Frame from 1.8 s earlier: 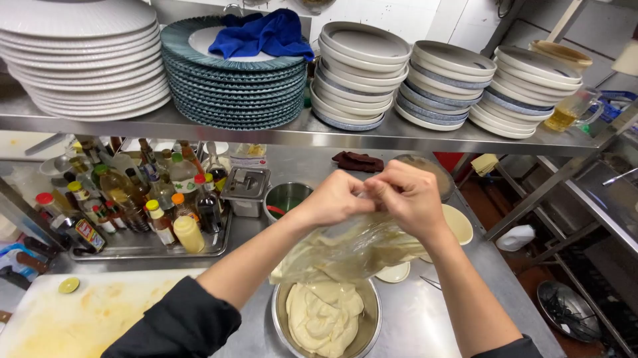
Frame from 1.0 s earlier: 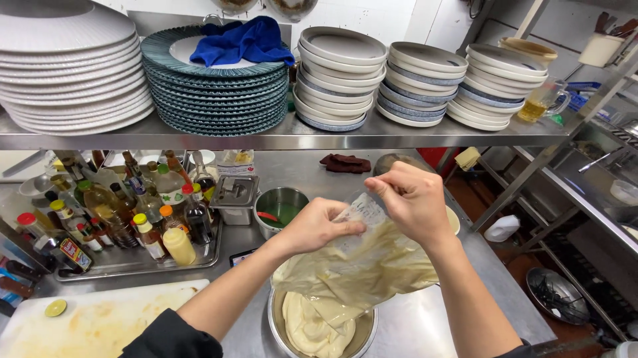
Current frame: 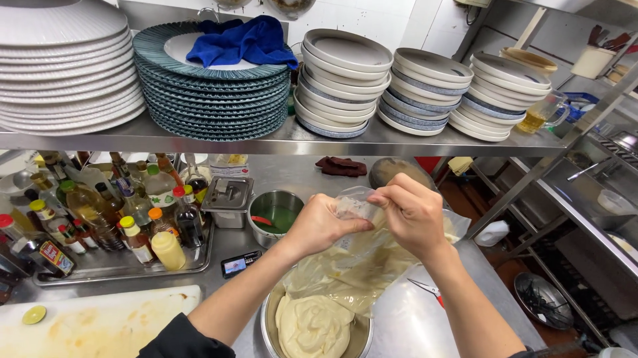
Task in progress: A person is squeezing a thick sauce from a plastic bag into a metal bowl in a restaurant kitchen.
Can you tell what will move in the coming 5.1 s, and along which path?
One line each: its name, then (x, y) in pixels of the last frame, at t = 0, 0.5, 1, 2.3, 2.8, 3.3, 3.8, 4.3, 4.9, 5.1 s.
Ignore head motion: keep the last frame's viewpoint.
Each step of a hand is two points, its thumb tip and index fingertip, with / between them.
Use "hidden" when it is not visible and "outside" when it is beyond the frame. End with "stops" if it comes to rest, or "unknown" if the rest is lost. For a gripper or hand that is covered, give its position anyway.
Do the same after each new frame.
clear plastic bag of creamy sauce: (364, 254) (374, 245) (363, 237) (349, 244) (357, 272) (370, 262) (372, 274) (374, 307) (385, 278) (390, 286)
left hand: (375, 229)/(363, 228) (373, 236)/(363, 231) (381, 196)/(383, 196) (360, 260)/(357, 228) (355, 229)/(359, 184) (385, 220)/(371, 222) (376, 214)/(368, 214) (334, 312)/(323, 296) (365, 238)/(363, 238) (375, 240)/(373, 239)
right hand: (370, 188)/(374, 201) (389, 185)/(395, 196) (409, 185)/(416, 178) (386, 232)/(379, 228) (380, 238)/(371, 241) (394, 231)/(388, 237) (377, 226)/(375, 214) (362, 264)/(364, 267) (390, 239)/(374, 223) (372, 232)/(372, 239)

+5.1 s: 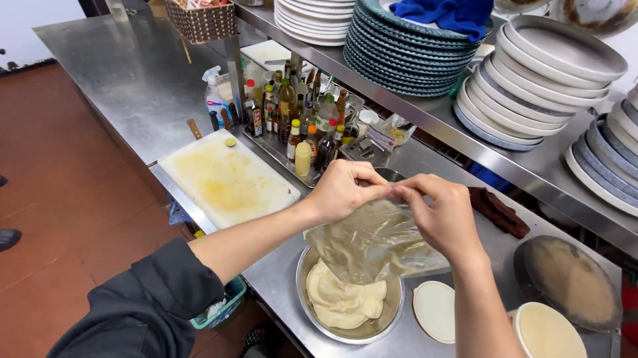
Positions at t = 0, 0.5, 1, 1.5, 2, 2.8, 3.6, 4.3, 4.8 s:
clear plastic bag of creamy sauce: (377, 239) (385, 234) (408, 237) (402, 231) (423, 244) (415, 245) (426, 235) (397, 217) (383, 226)
left hand: (394, 193)/(393, 190) (391, 212)/(390, 207) (384, 221)/(381, 223) (421, 209)/(424, 199) (402, 227)/(395, 222) (418, 199)/(419, 193) (402, 222)/(395, 218) (385, 135)/(427, 165) (448, 157)/(471, 161)
right hand: (399, 187)/(393, 190) (400, 178)/(395, 192) (431, 167)/(424, 185) (420, 166)/(416, 184) (431, 162)/(426, 184) (421, 184)/(419, 191) (433, 162)/(428, 176) (428, 163)/(424, 170) (428, 175)/(412, 170)

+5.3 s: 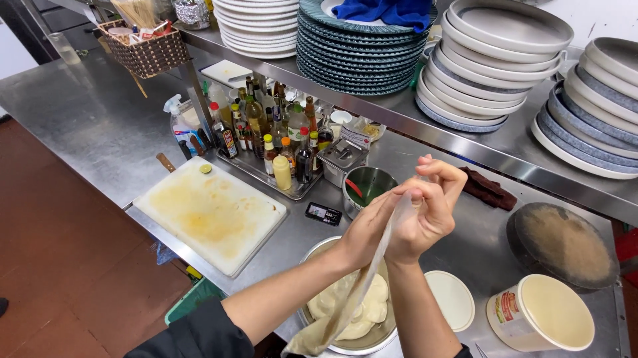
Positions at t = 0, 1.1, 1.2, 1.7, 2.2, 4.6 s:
clear plastic bag of creamy sauce: (369, 273) (390, 220) (392, 221) (384, 228) (398, 238) (337, 236)
left hand: (402, 193)/(423, 186) (378, 171)/(379, 178) (378, 174)/(380, 178) (367, 171)/(372, 173) (367, 173)/(371, 184) (345, 294)/(348, 266)
right hand: (415, 189)/(395, 192) (406, 195)/(409, 179) (412, 205)/(404, 198) (446, 216)/(439, 213) (479, 297)/(434, 222) unknown

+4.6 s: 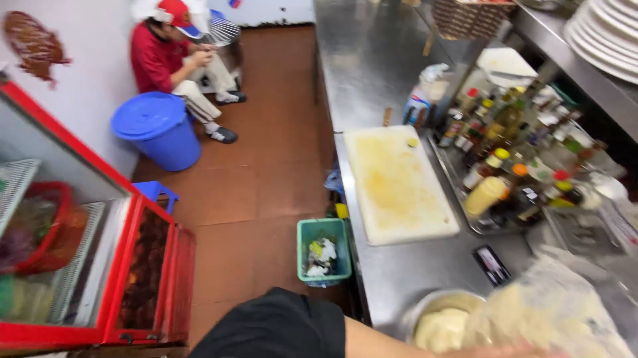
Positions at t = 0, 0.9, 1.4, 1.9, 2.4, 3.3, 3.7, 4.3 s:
clear plastic bag of creamy sauce: (543, 313) outside outside outside outside outside outside outside
left hand: outside/(530, 353) (600, 308)/(591, 310) outside outside outside outside (529, 352)/outside outside/(513, 355)

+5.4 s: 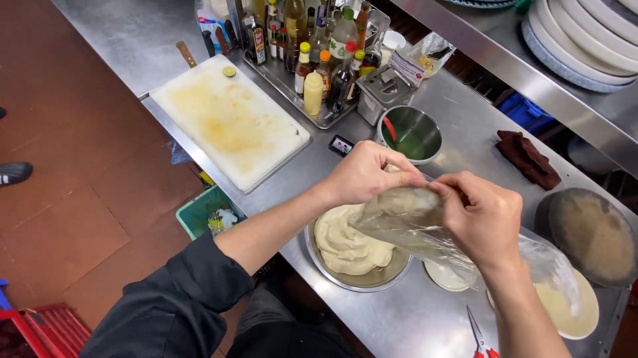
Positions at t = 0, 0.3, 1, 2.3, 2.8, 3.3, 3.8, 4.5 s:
clear plastic bag of creamy sauce: (439, 234) (447, 224) (459, 220) (450, 271) (416, 251) (422, 252) (432, 283) (429, 240)
left hand: (426, 179)/(427, 176) (396, 188)/(396, 185) (429, 163)/(433, 161) (391, 262)/(401, 254) (369, 256)/(382, 245) (383, 310)/(381, 319) (394, 235)/(404, 233) (410, 215)/(406, 212)
right hand: (439, 183)/(438, 189) (426, 174)/(422, 184) (464, 176)/(459, 184) (525, 215)/(524, 218) (437, 234)/(446, 236) (425, 238)/(450, 247) (435, 254)/(444, 254) (483, 225)/(452, 215)

